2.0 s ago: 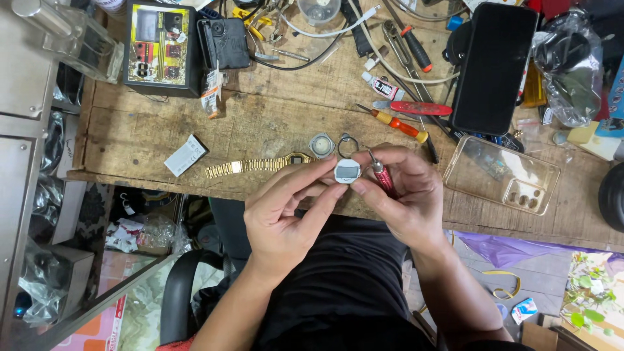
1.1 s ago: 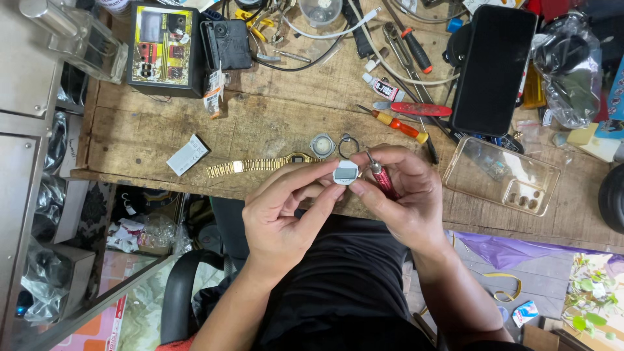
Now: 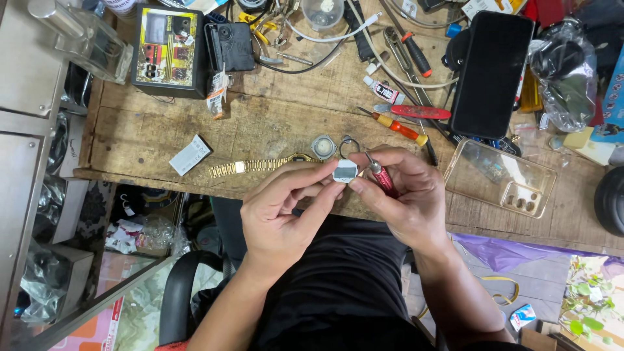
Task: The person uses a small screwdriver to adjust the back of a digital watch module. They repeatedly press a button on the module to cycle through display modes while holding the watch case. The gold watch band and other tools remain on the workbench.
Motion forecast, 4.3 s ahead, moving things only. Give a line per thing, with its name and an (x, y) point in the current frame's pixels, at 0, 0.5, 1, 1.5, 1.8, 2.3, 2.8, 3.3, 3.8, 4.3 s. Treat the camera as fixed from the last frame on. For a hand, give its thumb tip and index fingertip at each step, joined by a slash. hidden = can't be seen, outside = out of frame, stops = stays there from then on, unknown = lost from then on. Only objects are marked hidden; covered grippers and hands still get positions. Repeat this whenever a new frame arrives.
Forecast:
left hand: (340, 189)/(333, 166) (341, 190)/(333, 170) (338, 185)/(332, 160) (337, 181)/(333, 156) (336, 180)/(333, 159) (339, 187)/(332, 160) (339, 185)/(330, 168) (339, 186)/(332, 177) (334, 189)/(327, 180) (334, 191)/(326, 180)

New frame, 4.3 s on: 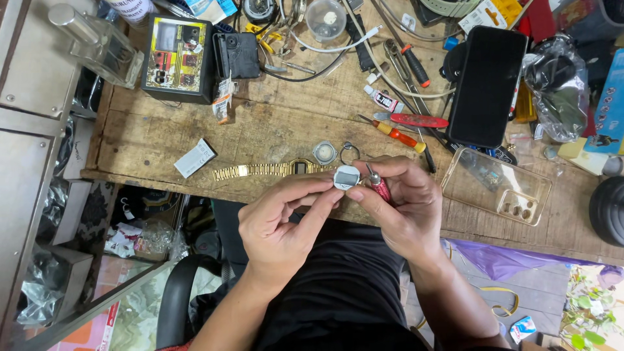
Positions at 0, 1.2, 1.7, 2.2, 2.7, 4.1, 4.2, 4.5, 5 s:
left hand: (335, 193)/(327, 182) (337, 192)/(331, 186) (337, 191)/(330, 187) (335, 196)/(326, 190) (335, 197)/(328, 190) (334, 201)/(325, 194) (334, 201)/(325, 194) (335, 201)/(326, 194) (337, 199)/(326, 167)

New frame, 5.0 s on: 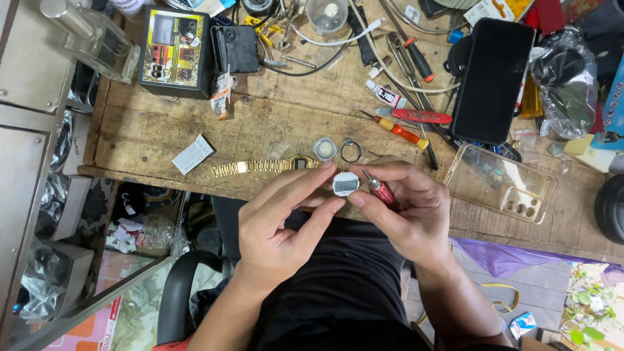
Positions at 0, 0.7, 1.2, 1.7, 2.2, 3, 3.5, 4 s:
round white digital watch module: (345, 184) (342, 175) (322, 151) (322, 150) (321, 151) stops
red metal precision screwdriver: (382, 192) (379, 188) (384, 186) (359, 182) (357, 182) stops
left hand: (338, 197)/(326, 164) (339, 185)/(343, 160) (321, 167)/(324, 139) (319, 162)/(317, 138) (318, 164)/(317, 142) (315, 164)/(316, 146) stops
right hand: (352, 200)/(358, 169) (346, 190)/(355, 166) (362, 188)/(376, 164) (346, 179)/(343, 164) (343, 180)/(340, 165) (347, 184)/(346, 172) stops

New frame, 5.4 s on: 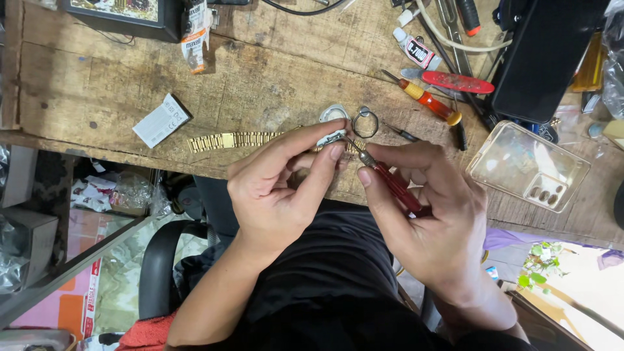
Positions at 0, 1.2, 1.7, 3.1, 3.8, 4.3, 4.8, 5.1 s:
round white digital watch module: (331, 138) (336, 149) (339, 151) (323, 135) (329, 142) (333, 154) (334, 157) (332, 147)
red metal precision screwdriver: (387, 178) (376, 170) (375, 171) (383, 188) (386, 187) (381, 191) (382, 193) (365, 171)
left hand: (338, 149)/(336, 128) (338, 152)/(338, 135) (340, 152)/(343, 140) (324, 149)/(319, 126) (329, 157)/(323, 137) (335, 159)/(330, 145) (335, 164)/(333, 151) (333, 161)/(330, 144)
right hand: (368, 171)/(378, 154) (381, 168)/(369, 156) (375, 176)/(371, 161) (363, 183)/(373, 162) (366, 179)/(375, 164) (357, 186)/(371, 166) (355, 190)/(367, 169) (368, 179)/(354, 165)

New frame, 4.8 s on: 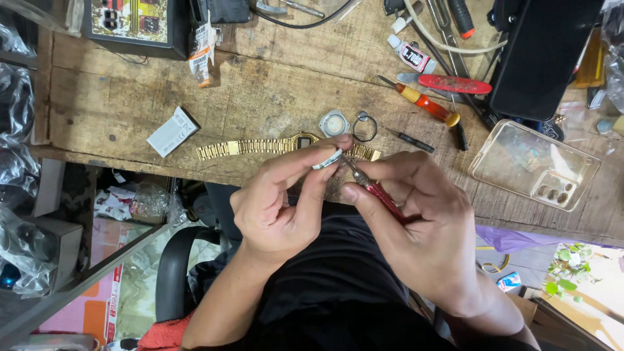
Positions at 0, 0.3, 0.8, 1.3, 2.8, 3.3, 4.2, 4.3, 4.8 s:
red metal precision screwdriver: (378, 194) (359, 173) (380, 173) (384, 167) (382, 180) (392, 184) (389, 169) (391, 168) (388, 198)
left hand: (329, 167)/(326, 154) (327, 163)/(324, 148) (327, 168)/(319, 154) (341, 170)/(342, 145) (333, 171)/(317, 159) (340, 174)/(325, 160) (336, 167)/(326, 151) (338, 167)/(325, 151) (332, 162)/(320, 151)
right hand: (352, 192)/(363, 171) (362, 180)/(349, 168) (345, 164)/(358, 151) (352, 161)/(359, 147) (351, 172)/(355, 158) (362, 181)/(357, 160) (360, 170)/(352, 159) (365, 170)/(357, 162) (374, 204)/(377, 174)

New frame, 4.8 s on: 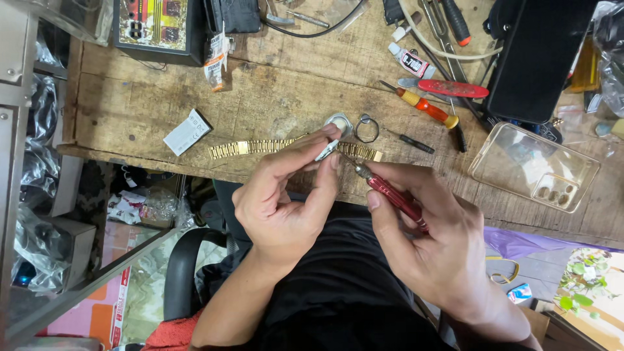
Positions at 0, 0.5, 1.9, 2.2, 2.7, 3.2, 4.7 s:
round white digital watch module: (327, 150) (331, 150) (336, 172) (335, 170) (335, 172) (336, 175) (357, 169)
red metal precision screwdriver: (388, 192) (389, 187) (387, 207) (371, 192) (369, 192) (369, 202) (389, 170)
left hand: (335, 157)/(324, 146) (339, 156)/(328, 148) (341, 173)/(338, 166) (337, 171)/(335, 166) (339, 173)/(335, 169) (338, 178)/(334, 173) (345, 175)/(363, 152)
right hand: (375, 198)/(378, 170) (377, 191)/(378, 165) (358, 204)/(377, 217) (381, 198)/(364, 199) (385, 194)/(371, 188) (378, 193)/(362, 200) (380, 168)/(368, 169)

